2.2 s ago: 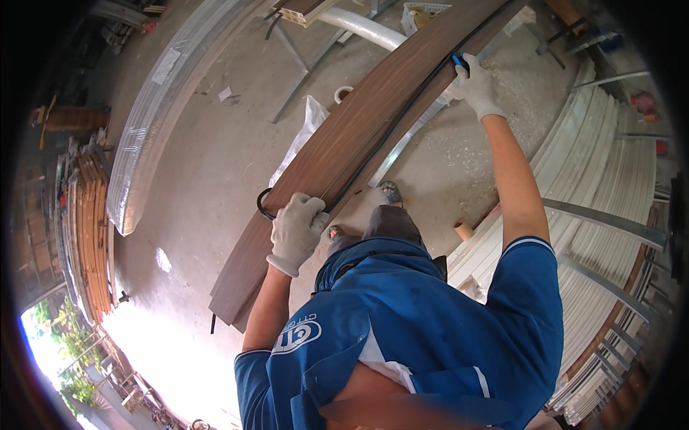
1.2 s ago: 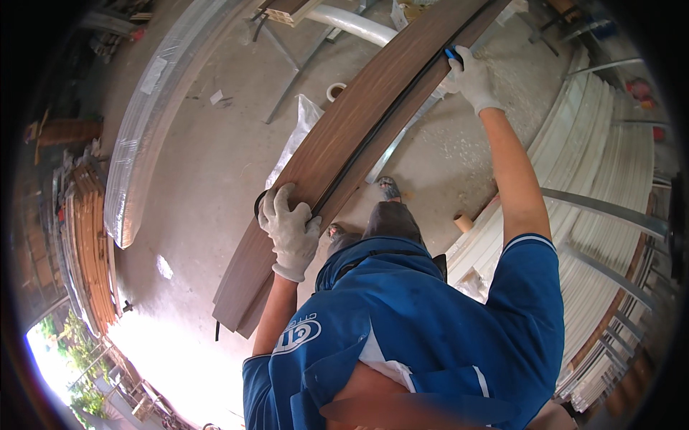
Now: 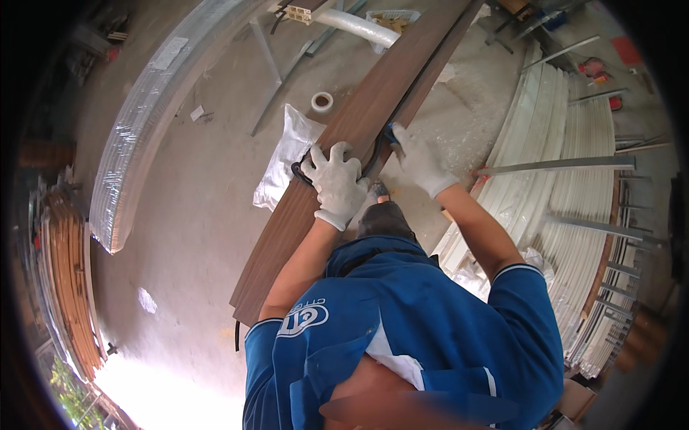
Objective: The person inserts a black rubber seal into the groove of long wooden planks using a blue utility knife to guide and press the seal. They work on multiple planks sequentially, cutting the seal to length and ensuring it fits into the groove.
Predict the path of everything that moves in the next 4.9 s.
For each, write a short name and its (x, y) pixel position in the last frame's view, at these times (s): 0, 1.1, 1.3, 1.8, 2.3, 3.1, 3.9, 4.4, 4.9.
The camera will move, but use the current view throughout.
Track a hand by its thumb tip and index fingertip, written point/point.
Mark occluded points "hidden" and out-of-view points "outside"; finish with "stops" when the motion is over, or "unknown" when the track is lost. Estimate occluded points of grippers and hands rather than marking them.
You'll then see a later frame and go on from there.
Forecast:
blue utility knife: (391, 135) (390, 154) (345, 206) (260, 326) (272, 330) (279, 312) (352, 222) (434, 86) (411, 105)
black rubber seal strip: (385, 129) (362, 166) (309, 218) (308, 247) (314, 252) (330, 219) (336, 200) (352, 173) (340, 201)
left hand: (363, 182)/(354, 180) (203, 361)/(212, 363) (234, 366)/(232, 358) (229, 352)/(227, 353) (249, 324)/(269, 309) (280, 325)/(274, 322) (272, 326)/(268, 323) (267, 331)/(261, 329) (271, 329)/(265, 319)
right hand: (396, 146)/(397, 126) (373, 169)/(383, 150) (328, 221)/(340, 199) (272, 326)/(266, 314) (278, 333)/(280, 331) (294, 311)/(291, 303) (345, 233)/(357, 217) (432, 88)/(439, 84) (410, 106)/(417, 102)

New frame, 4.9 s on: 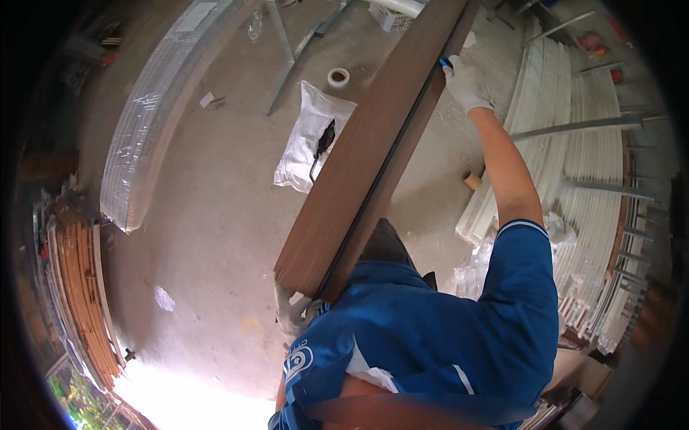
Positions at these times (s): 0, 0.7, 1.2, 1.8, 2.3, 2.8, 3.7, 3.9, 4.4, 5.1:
blue utility knife: (446, 64) (385, 179) (340, 266) (349, 234) (318, 301) (398, 199) (447, 41) (456, 19) (450, 34) outside
black rubber seal strip: (393, 150) (370, 187) (359, 206) (358, 207) (359, 210) (380, 173) (408, 102) (419, 75) (431, 60) (459, 14)
left hand: (320, 300)/(313, 290) (320, 291)/(318, 279) (323, 289)/(316, 279) (320, 288)/(315, 281) (310, 282)/(309, 275) (313, 284)/(305, 282) (284, 263)/(277, 254) (279, 257)/(274, 253) (377, 126)/(354, 93) (459, 22)/(447, 6)
right hand: (446, 64)/(451, 62) (388, 191)/(393, 173) (344, 272)/(347, 252) (352, 246)/(358, 226) (325, 308)/(324, 291) (397, 209)/(406, 191) (447, 43)/(451, 44) (457, 22)/(460, 23) (452, 35)/(457, 35) outside

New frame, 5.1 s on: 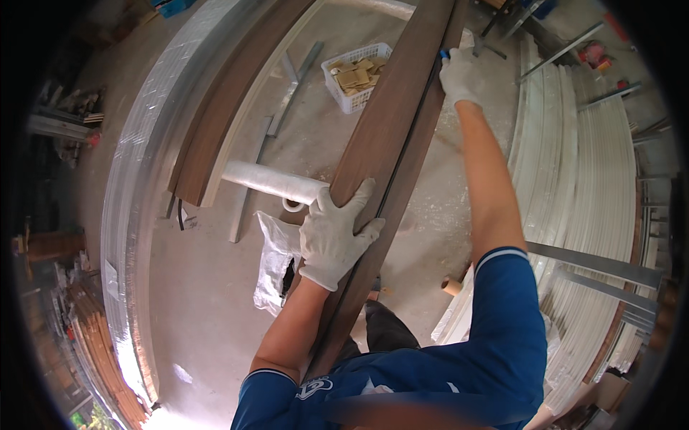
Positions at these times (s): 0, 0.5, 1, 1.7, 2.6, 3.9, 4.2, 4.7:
blue utility knife: (445, 55) (434, 87) (438, 78) (428, 100) (420, 185) (372, 161) (372, 165) (346, 310)
black rubber seal strip: (396, 167) (393, 172) (394, 171) (391, 174) (382, 172) (288, 366) (288, 401) (345, 354)
left hand: (378, 225)/(363, 184) (379, 224)/(368, 182) (379, 223)/(368, 183) (378, 220)/(366, 180) (370, 203)/(349, 166) outside/(252, 428) outside outside
right hand: (444, 60)/(450, 59) (437, 92)/(442, 86) (437, 79)/(442, 75) (431, 109)/(436, 100) (417, 192)/(415, 169) (368, 178)/(352, 148) (366, 183)/(350, 153) (350, 314)/(332, 308)

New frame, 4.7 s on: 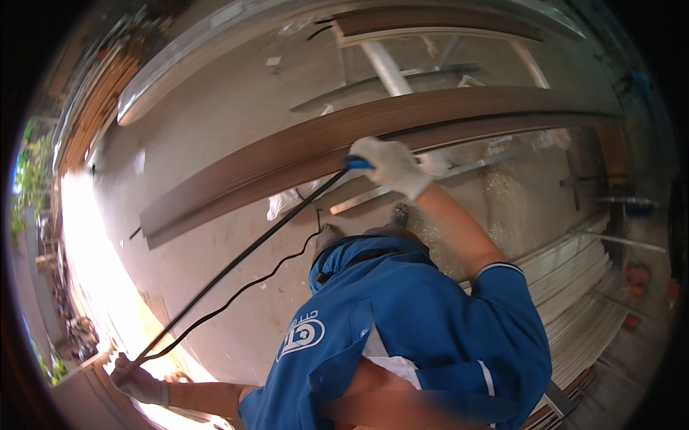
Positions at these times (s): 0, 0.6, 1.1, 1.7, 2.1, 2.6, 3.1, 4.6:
blue utility knife: (360, 163) (445, 173) (506, 185) (530, 174) (546, 143) (544, 133) (546, 127) (547, 128)
black rubber seal strip: (328, 184) (460, 156) (487, 146) (487, 135) (478, 142) (448, 136) (448, 137) (436, 148)
left hand: (117, 370)/(119, 363) (451, 153)/(445, 158) (468, 175)/(462, 172) (442, 165)/(434, 160) (394, 194)/(394, 199) (332, 178)/(327, 173) (332, 169)/(328, 180) (331, 186)/(328, 179)
right hand: (358, 169)/(354, 152) (407, 230)/(410, 227) (500, 184)/(501, 175) (530, 174)/(530, 169) (544, 145)/(548, 139) (544, 132)/(548, 128) (546, 125)/(551, 123) (546, 127)/(552, 124)

